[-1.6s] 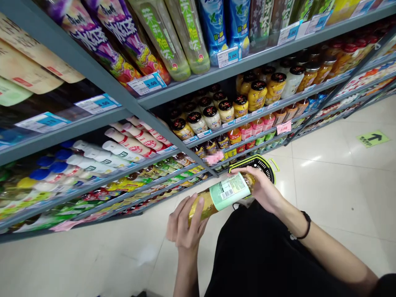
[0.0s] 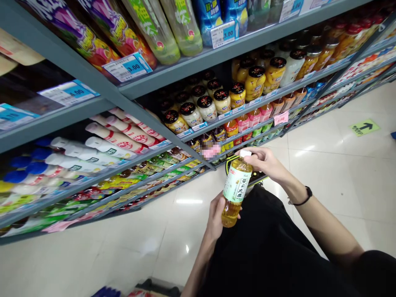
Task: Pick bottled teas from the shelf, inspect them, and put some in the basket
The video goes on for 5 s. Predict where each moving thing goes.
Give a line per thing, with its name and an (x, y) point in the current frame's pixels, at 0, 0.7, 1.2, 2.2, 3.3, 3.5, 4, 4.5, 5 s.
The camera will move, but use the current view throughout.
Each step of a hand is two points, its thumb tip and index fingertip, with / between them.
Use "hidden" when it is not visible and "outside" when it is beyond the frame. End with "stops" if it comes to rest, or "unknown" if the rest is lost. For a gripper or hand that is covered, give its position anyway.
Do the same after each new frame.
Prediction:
amber tea bottle with pale green label and white cap: (236, 188) (224, 184) (229, 172) (242, 174) (231, 160) (230, 158) (234, 157) (270, 154) (334, 144)
left hand: (224, 196)/(235, 197) (216, 195)/(237, 190) (229, 191)/(219, 171) (240, 191)/(233, 172) (211, 174)/(218, 175) (212, 174)/(223, 173) (221, 167)/(232, 168) (247, 165)/(243, 151) (292, 159)/(302, 148)
right hand: (242, 158)/(239, 160) (258, 140)/(229, 150) (237, 161)/(228, 157) (251, 150)/(237, 158) (267, 153)/(246, 149) (272, 153)/(248, 150) (289, 157)/(260, 157) (344, 145)/(312, 149) (383, 123)/(344, 115)

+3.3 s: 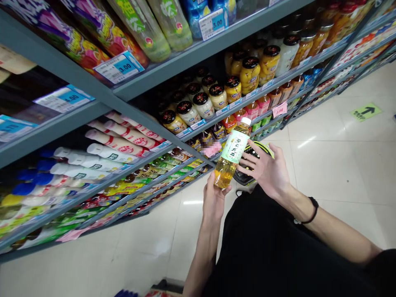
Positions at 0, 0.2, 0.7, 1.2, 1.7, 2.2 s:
amber tea bottle with pale green label and white cap: (232, 153) (230, 152) (234, 150) (270, 143) (335, 125) (320, 128)
left hand: (213, 169)/(220, 169) (214, 169)/(225, 167) (222, 160)/(233, 161) (248, 155)/(243, 143) (293, 146)/(302, 133) (315, 134)/(314, 120)
right hand: (267, 142)/(245, 141) (272, 141)/(248, 141) (289, 141)/(260, 144) (345, 123)/(313, 131) (385, 98)/(343, 94) (328, 111)/(309, 127)

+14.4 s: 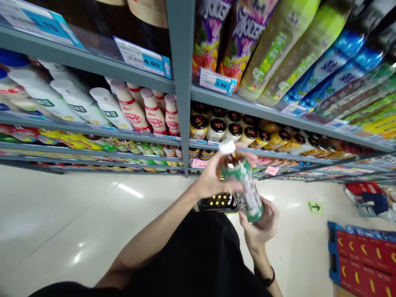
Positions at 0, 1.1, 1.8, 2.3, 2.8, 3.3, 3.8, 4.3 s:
tea bottle with dark green label and white cap: (243, 184) (222, 201) (207, 202) (205, 201) (209, 188) (227, 194) (224, 197) (223, 198)
left hand: (240, 184)/(248, 150) (220, 203)/(218, 203) (206, 205)/(202, 201) (204, 205)/(201, 200) (209, 190)/(205, 186) (225, 196)/(224, 191) (223, 200)/(223, 195) (219, 197)/(220, 195)
right hand: (242, 207)/(264, 198) (233, 214)/(232, 217) (224, 201)/(226, 201) (223, 198)/(224, 197) (214, 199)/(215, 199) (203, 199)/(203, 200) unknown

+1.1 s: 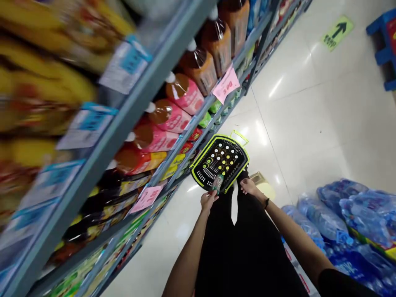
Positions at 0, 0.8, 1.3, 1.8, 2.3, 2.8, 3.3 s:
tea bottle with dark green label and white cap: (216, 185) (216, 177) (215, 179) (199, 178) (221, 159) (226, 156) (226, 158)
amber drink bottle with yellow-orange label: hidden hidden (226, 157) (217, 171) hidden hidden hidden
left hand: (215, 190)/(215, 191) (218, 181)/(212, 181) (216, 183)/(211, 181) (201, 181)/(194, 181) (221, 164)/(216, 160) (228, 159)/(224, 155) (221, 162)/(221, 159)
right hand: (238, 182)/(239, 185) (229, 161)/(230, 158) (226, 160)/(226, 157) (215, 178)/(216, 176) (209, 185)/(210, 184) unknown

